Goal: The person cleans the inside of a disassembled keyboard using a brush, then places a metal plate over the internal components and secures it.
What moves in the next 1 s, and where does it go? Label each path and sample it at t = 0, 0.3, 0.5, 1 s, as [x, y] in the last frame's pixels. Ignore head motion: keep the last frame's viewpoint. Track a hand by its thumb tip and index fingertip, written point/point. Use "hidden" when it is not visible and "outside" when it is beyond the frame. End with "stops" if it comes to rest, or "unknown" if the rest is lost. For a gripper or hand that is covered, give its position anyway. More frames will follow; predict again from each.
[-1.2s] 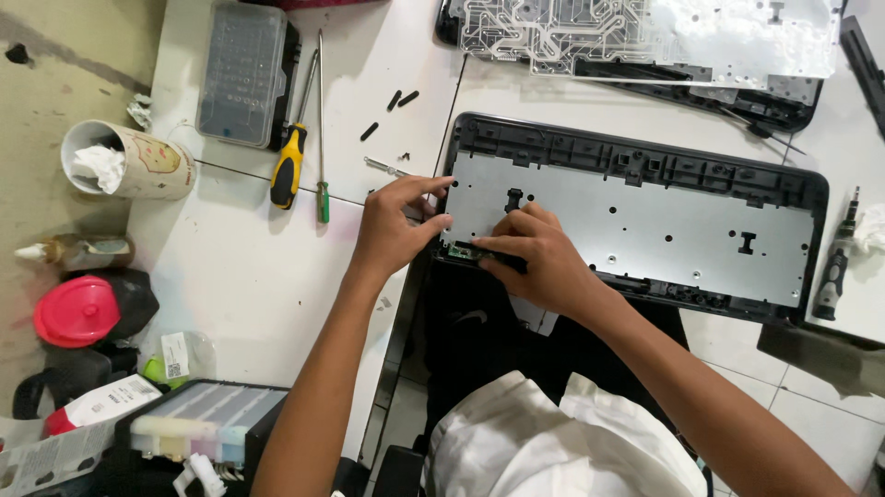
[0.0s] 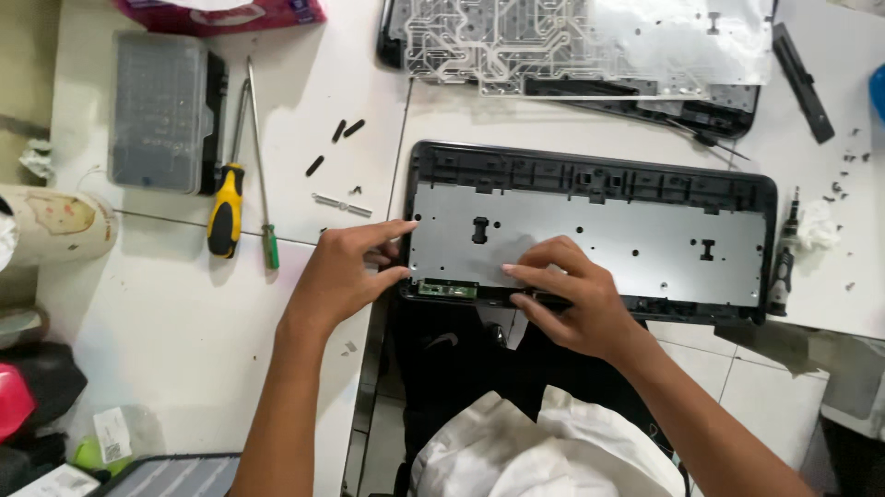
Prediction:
black keyboard casing with metal plate: [590, 235] [591, 239] [568, 239] [583, 240]
right hand: [514, 295]/[505, 272] [754, 273]/[769, 248] [747, 274]/[761, 255] [719, 306]/[766, 238]

